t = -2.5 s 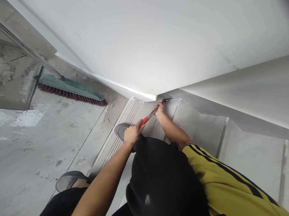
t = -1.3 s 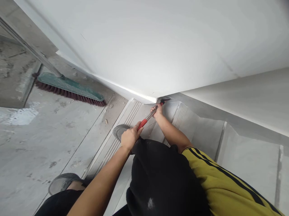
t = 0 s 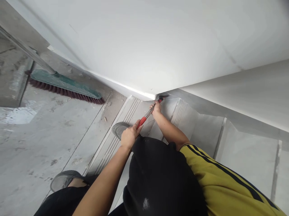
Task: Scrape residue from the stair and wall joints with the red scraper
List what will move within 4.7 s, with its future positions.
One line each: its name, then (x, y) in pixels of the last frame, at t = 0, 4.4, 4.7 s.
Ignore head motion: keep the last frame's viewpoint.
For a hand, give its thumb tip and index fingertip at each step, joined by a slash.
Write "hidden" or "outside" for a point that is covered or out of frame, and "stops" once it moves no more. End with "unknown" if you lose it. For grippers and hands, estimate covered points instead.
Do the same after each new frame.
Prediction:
left hand: (142, 126)/(138, 121) (146, 129)/(146, 130) (145, 129)/(145, 131)

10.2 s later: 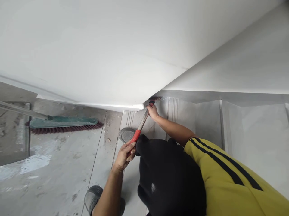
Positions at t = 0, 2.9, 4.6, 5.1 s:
left hand: (135, 143)/(138, 140) (135, 142)/(138, 140) (134, 142)/(134, 143) (141, 139)/(140, 138)

